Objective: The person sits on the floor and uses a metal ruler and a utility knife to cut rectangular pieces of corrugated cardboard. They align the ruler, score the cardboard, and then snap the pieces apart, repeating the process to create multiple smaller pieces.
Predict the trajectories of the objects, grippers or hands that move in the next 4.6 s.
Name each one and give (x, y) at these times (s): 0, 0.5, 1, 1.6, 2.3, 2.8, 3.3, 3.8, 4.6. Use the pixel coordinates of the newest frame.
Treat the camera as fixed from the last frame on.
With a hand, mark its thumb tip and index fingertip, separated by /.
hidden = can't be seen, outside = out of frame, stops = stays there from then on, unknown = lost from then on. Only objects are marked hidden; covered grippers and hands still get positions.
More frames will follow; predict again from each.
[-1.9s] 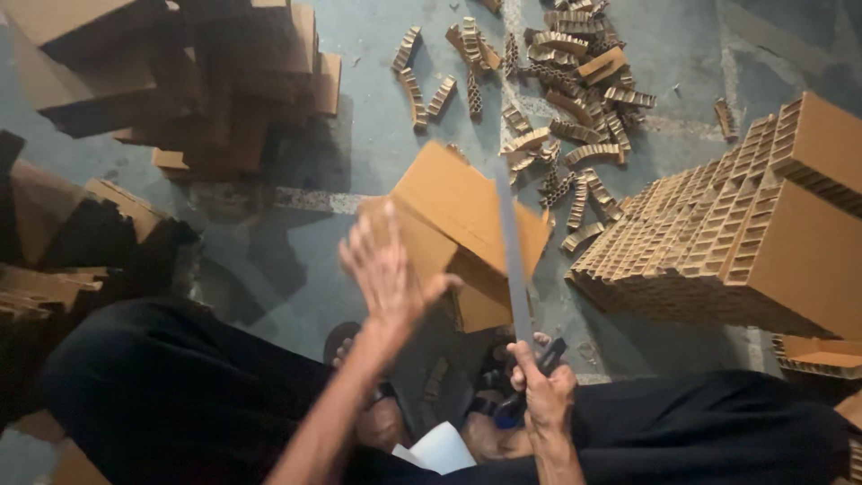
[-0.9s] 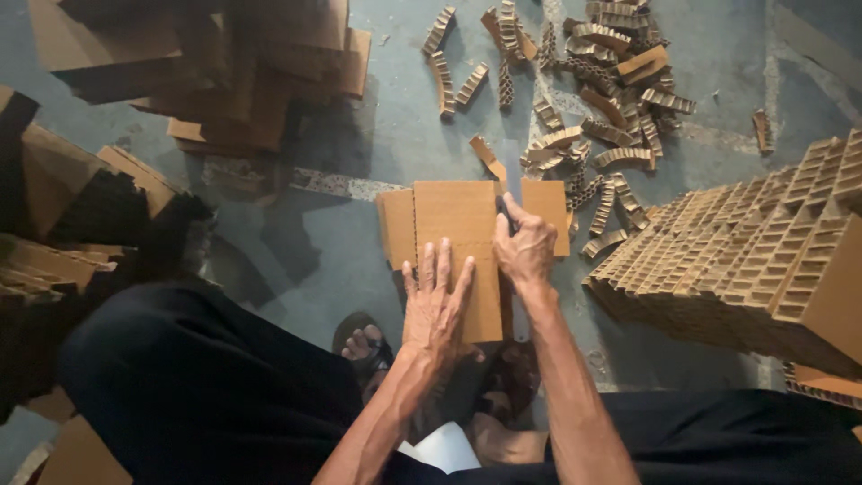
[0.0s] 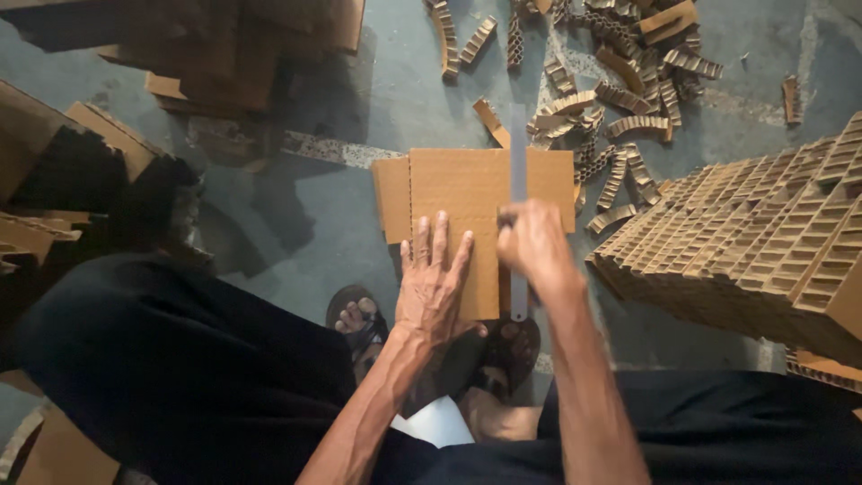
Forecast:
black and blue utility knife: (509, 222) (537, 276) (523, 278) (522, 275) (524, 277) (523, 277) (523, 275) (533, 255) (524, 200)
left hand: (480, 336)/(466, 234) (488, 280)/(465, 198) (499, 248)/(475, 157) (500, 245)/(481, 162) (500, 247)/(499, 171) (500, 247)/(498, 171) (503, 248)/(499, 169) (493, 248)/(482, 193) (495, 237)/(499, 175)
right hand: (507, 223)/(506, 207) (517, 272)/(533, 264) (506, 272)/(521, 262) (505, 272)/(519, 260) (506, 273)/(518, 260) (506, 273)/(519, 259) (507, 272)/(519, 257) (523, 255)/(540, 232) (519, 190)/(518, 170)

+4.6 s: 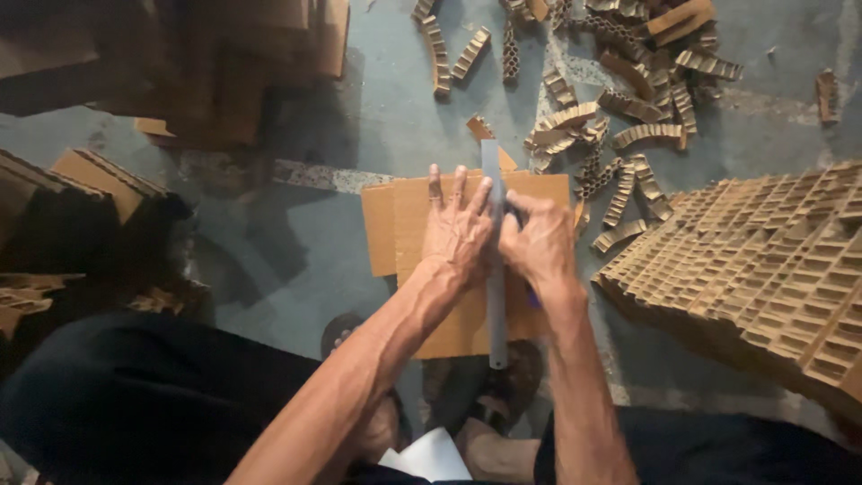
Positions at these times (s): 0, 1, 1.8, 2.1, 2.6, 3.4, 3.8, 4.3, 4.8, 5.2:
metal ruler: (494, 252) (525, 268) (480, 207) (480, 207) (480, 207) (480, 207) (480, 207) (480, 207) (529, 294) (510, 323)
black and blue utility knife: (516, 226) (555, 298) (520, 214) (532, 214) (531, 284) (490, 215) (516, 223) (519, 291) (551, 333) (523, 307)
L-shaped honeycomb cardboard piece: (465, 245) (464, 244) (466, 242) (459, 230) (459, 230) (459, 230) (459, 230) (464, 230) (441, 229) (417, 226)
left hand: (487, 262)/(492, 196) (463, 376)/(467, 252) (478, 376)/(474, 253) (485, 371)/(474, 249) (484, 366)/(471, 245) (485, 361)/(475, 235) (488, 361)/(476, 236) (480, 368)/(476, 240) (401, 300)/(392, 288) (417, 327)/(415, 309)
right hand: (510, 217)/(509, 193) (540, 277)/(566, 250) (521, 201)/(523, 179) (522, 190)/(517, 174) (525, 250)/(517, 231) (497, 190)/(497, 163) (509, 192)/(501, 179) (527, 280)/(535, 253) (533, 311)/(558, 291) (529, 301)/(556, 268)

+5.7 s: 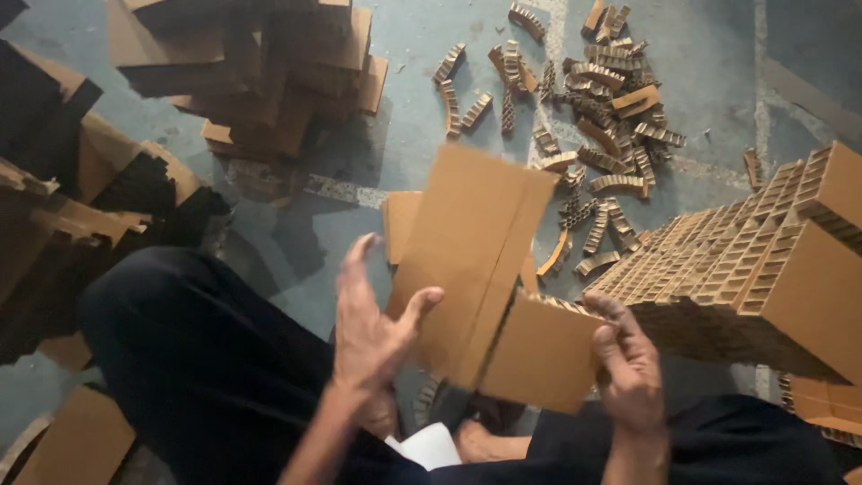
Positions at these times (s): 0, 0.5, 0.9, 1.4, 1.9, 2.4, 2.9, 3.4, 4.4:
L-shaped honeycomb cardboard piece: (485, 283) (465, 325) (474, 338) (476, 351) (526, 357) (542, 352) (539, 350) (540, 344) (515, 354)
narrow honeycomb cardboard strip: hidden hidden hidden hidden (535, 359) (533, 357) (534, 342) (539, 327) (524, 311)
left hand: (437, 291)/(380, 245) (444, 303)/(437, 286) (468, 326)/(447, 309) (468, 335)/(466, 309) (490, 404)/(502, 358) (515, 419)/(506, 393) (527, 413)/(523, 368) (537, 402)/(544, 349) (495, 386)/(513, 355)
right hand: (598, 322)/(585, 296) (619, 307)/(603, 283) (516, 334)/(560, 269) (561, 340)/(509, 328) (526, 381)/(535, 315) (501, 366)/(506, 332) (509, 326)/(504, 298) (529, 333)/(529, 313) (537, 359)/(541, 302)

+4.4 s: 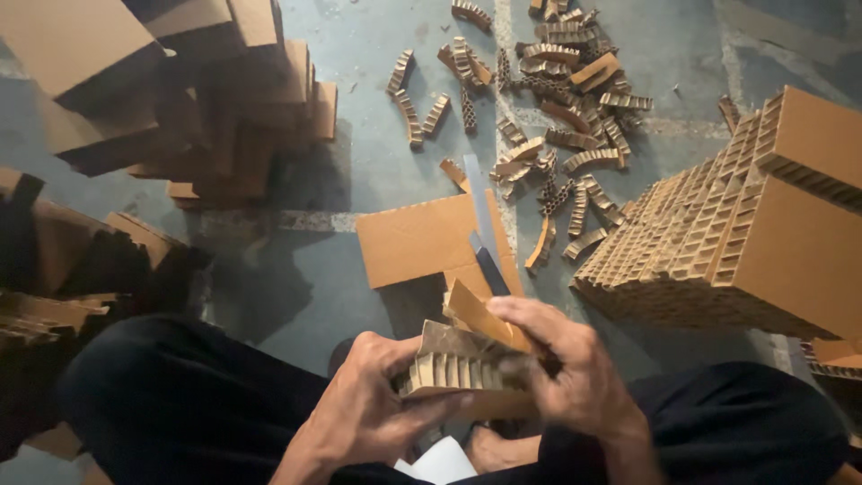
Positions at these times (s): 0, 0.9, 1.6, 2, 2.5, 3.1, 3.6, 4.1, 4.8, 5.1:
L-shaped honeycomb cardboard piece: (469, 366) (476, 351) (409, 364) (405, 363) (385, 350) (380, 356) (463, 352) (474, 352) (459, 357) (459, 359)
narrow honeycomb cardboard strip: (485, 317) (621, 166) (521, 196) stops
short honeycomb cardboard strip: hidden (537, 324) (505, 331) (505, 334) (515, 333) (549, 304) hidden hidden hidden hidden
left hand: (454, 402)/(470, 366) (452, 390)/(458, 347) (458, 431)/(441, 366) (451, 430)/(447, 386) (438, 417)/(437, 385) (421, 424)/(419, 377) (450, 360)/(446, 343) (457, 377)/(448, 358) (503, 423)/(479, 374) (505, 427)/(482, 395)
right hand: (502, 364)/(500, 304) (599, 280)/(638, 248) (501, 346)/(510, 324) (500, 345)/(492, 335) (520, 353)/(519, 317) (560, 325)/(557, 313) (536, 310)/(555, 257) (525, 306)/(517, 282) (480, 379)/(478, 333) (478, 386)/(476, 345)

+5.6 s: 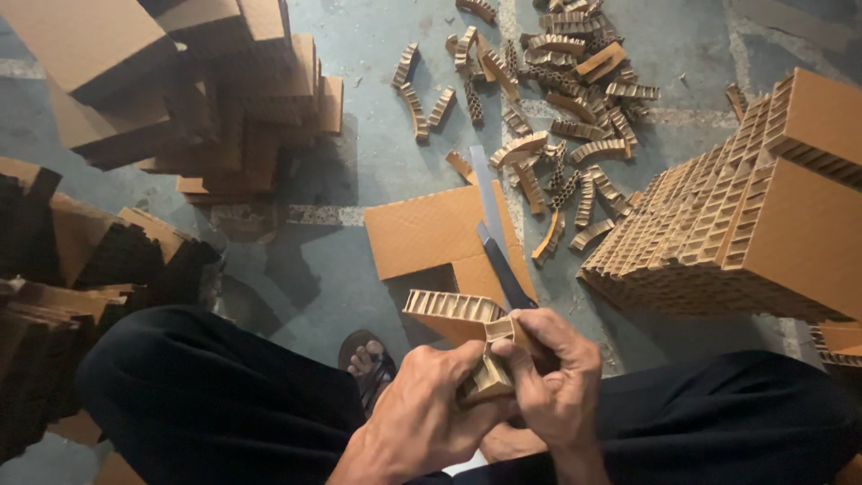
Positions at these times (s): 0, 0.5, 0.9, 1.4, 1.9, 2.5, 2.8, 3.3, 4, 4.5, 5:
black and blue utility knife: (502, 269) (502, 269) (502, 269) (502, 269) (502, 269) (502, 269) (477, 251) (436, 220) (428, 215) (428, 212) (429, 206)
L-shaped honeycomb cardboard piece: (474, 342) (478, 351) (472, 315) (648, 394) (850, 203) (800, 207) (800, 207) hidden hidden hidden hidden
short honeycomb cardboard strip: (505, 333) (533, 317) (584, 310) hidden hidden hidden hidden hidden hidden hidden hidden
left hand: (510, 408)/(494, 371) (512, 415)/(507, 382) (455, 387)/(449, 291) (575, 445)/(658, 377) (571, 199)/(562, 93) (409, 278)/(403, 214) (416, 285)/(405, 213) (424, 282)/(409, 211) (422, 280)/(409, 210) (421, 276)/(409, 209) (430, 272)/(409, 207)
right hand: (500, 339)/(510, 323) (539, 307)/(530, 313) (599, 304)/(589, 294) (564, 363)/(556, 300) outside (619, 300)/(619, 285) (486, 273)/(502, 244) (449, 227)/(449, 206) (444, 224)/(445, 202) (443, 220)/(444, 200) (443, 216)/(443, 196)

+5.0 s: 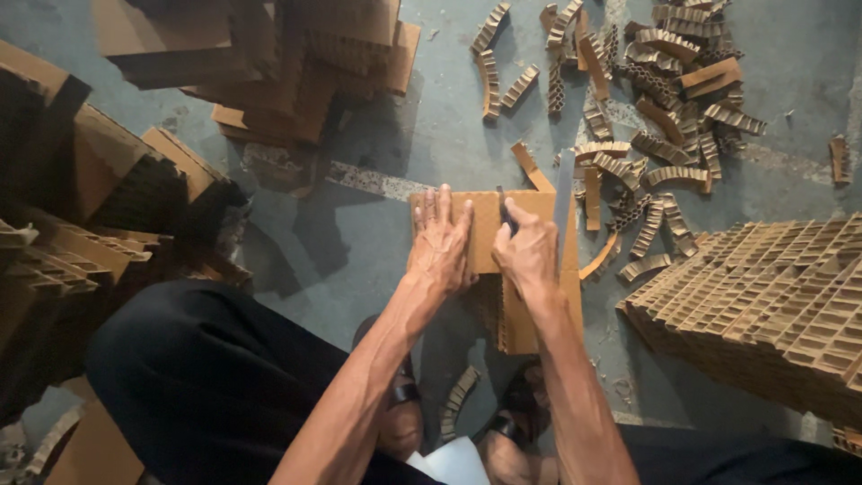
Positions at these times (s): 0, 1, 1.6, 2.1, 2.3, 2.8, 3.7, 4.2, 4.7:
metal ruler: (562, 221) (562, 221) (498, 253) stops
black and blue utility knife: (508, 220) (523, 345) (510, 348) (535, 353) (535, 353) (534, 353) (535, 348) stops
L-shaped honeycomb cardboard piece: (490, 240) (490, 240) (508, 241) stops
left hand: (470, 275)/(465, 198) (465, 273)/(460, 194) (489, 300)/(490, 199) stops
right hand: (505, 222)/(509, 198) (514, 345)/(515, 323) (499, 345)/(516, 318) (510, 357)/(520, 348) (509, 357)/(518, 346) (509, 357)/(517, 344) stops

